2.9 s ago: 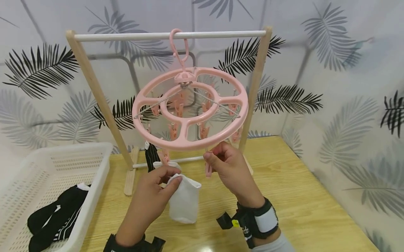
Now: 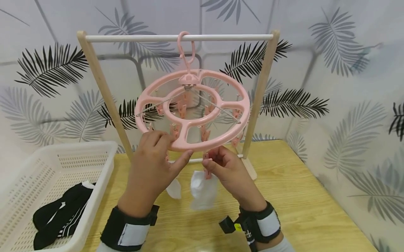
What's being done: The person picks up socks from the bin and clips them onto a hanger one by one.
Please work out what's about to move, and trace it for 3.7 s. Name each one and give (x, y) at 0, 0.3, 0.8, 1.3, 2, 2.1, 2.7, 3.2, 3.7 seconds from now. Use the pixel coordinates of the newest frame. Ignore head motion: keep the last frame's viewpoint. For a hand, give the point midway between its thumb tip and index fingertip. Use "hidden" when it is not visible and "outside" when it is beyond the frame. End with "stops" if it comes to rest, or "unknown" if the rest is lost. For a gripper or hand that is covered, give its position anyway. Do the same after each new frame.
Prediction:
pink round clip hanger: (193, 108) (187, 108) (190, 109) (189, 109) (188, 110) (188, 110) (186, 110) (186, 109) (202, 105)
white sock: (204, 190) (201, 189) (199, 189) (191, 182) (183, 183) (180, 185) (177, 187) (176, 184) (180, 177)
left hand: (186, 145) (182, 146) (181, 146) (173, 145) (163, 143) (161, 142) (156, 142) (160, 144) (160, 147)
right hand: (205, 156) (203, 155) (202, 156) (210, 153) (235, 136) (230, 137) (217, 150) (214, 153) (213, 153)

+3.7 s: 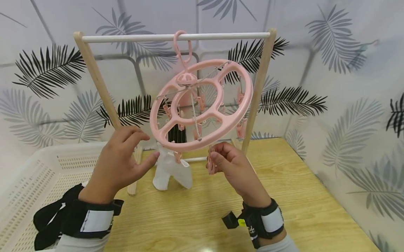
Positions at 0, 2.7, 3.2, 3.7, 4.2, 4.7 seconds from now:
black sock: (52, 229) (73, 205) (74, 199) (111, 178) (174, 199) (195, 199)
left hand: (157, 146) (94, 182) (93, 166) (123, 162) (173, 177) (194, 174)

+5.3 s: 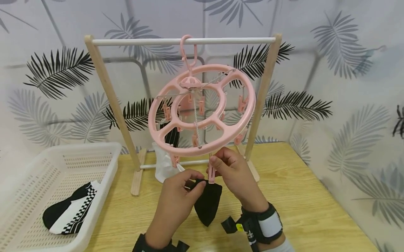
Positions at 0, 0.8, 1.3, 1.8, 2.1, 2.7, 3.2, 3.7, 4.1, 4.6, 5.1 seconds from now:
pink round clip hanger: (200, 107) (198, 107) (198, 107) (198, 107) (199, 106) (196, 107) (195, 109) (192, 109) (190, 110) stops
white sock: (179, 167) (179, 167) (179, 167) (179, 167) (179, 167) (178, 187) (175, 183) (168, 180) (159, 181) (159, 178) (157, 178)
black sock: (208, 201) (206, 197) (204, 195) (204, 195) (205, 194) (204, 194) (201, 186) (195, 184) (192, 187) (188, 186) (183, 182)
left hand: (207, 176) (204, 173) (192, 168) (186, 150) (189, 148) (186, 149) (182, 147) (175, 145) (169, 142) (164, 141) (162, 141)
right hand: (212, 158) (207, 160) (207, 158) (207, 158) (208, 157) (207, 157) (206, 156) (218, 150) (239, 140) (224, 142) (224, 137)

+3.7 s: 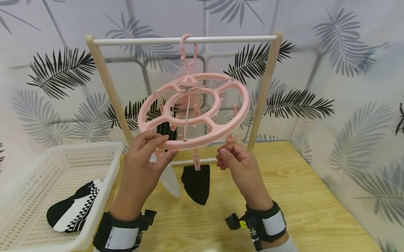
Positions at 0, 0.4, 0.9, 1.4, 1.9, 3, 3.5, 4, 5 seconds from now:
pink round clip hanger: (193, 109) (191, 109) (188, 110) (189, 109) (189, 109) (185, 110) (186, 110) (194, 107) (195, 107)
white sock: (169, 179) (161, 180) (160, 177) (158, 177) (158, 176) (156, 175) (150, 177) (157, 153) (157, 153)
black sock: (196, 183) (193, 186) (189, 185) (184, 181) (187, 184) (183, 186) (180, 188) (179, 184) (179, 184)
left hand: (176, 145) (170, 142) (165, 140) (164, 140) (163, 140) (162, 142) (156, 139) (151, 141) (104, 161)
right hand: (219, 149) (240, 139) (225, 142) (225, 137) (222, 136) (221, 142) (216, 145) (216, 147) (214, 151)

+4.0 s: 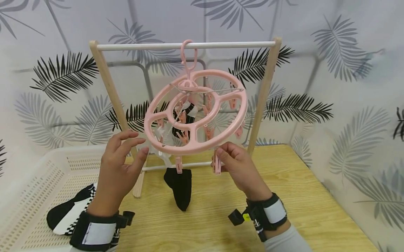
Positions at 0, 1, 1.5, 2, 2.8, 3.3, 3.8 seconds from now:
black and white checkered sock: (75, 213) (75, 213) (83, 213) (82, 216) (82, 211) (85, 198) (97, 189)
left hand: (151, 144) (104, 163) (112, 177) (111, 183) (108, 180) (107, 168) (130, 154)

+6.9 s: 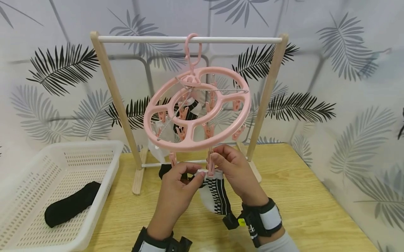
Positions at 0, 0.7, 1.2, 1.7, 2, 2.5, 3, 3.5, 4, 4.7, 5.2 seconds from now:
pink round clip hanger: (196, 107) (197, 107) (197, 107) (196, 107) (195, 107) (192, 107) (191, 108) (189, 109) (189, 109) stops
black sock: (165, 171) (165, 171) (165, 171) (183, 191) (182, 189) (171, 184) (168, 183) (160, 183) (158, 179) (157, 174) (153, 174)
black and white checkered sock: (214, 194) (214, 191) (214, 190) (213, 190) (214, 191) (202, 187) (200, 186) (190, 176) (189, 190) (189, 194) (186, 182)
left hand: (205, 167) (194, 160) (194, 142) (192, 141) (191, 142) (184, 141) (178, 141) (172, 141) (167, 141) (165, 139) (164, 139)
right hand: (211, 153) (213, 151) (213, 150) (212, 151) (211, 152) (210, 153) (216, 151) (240, 139) (229, 136) (225, 138) (223, 139)

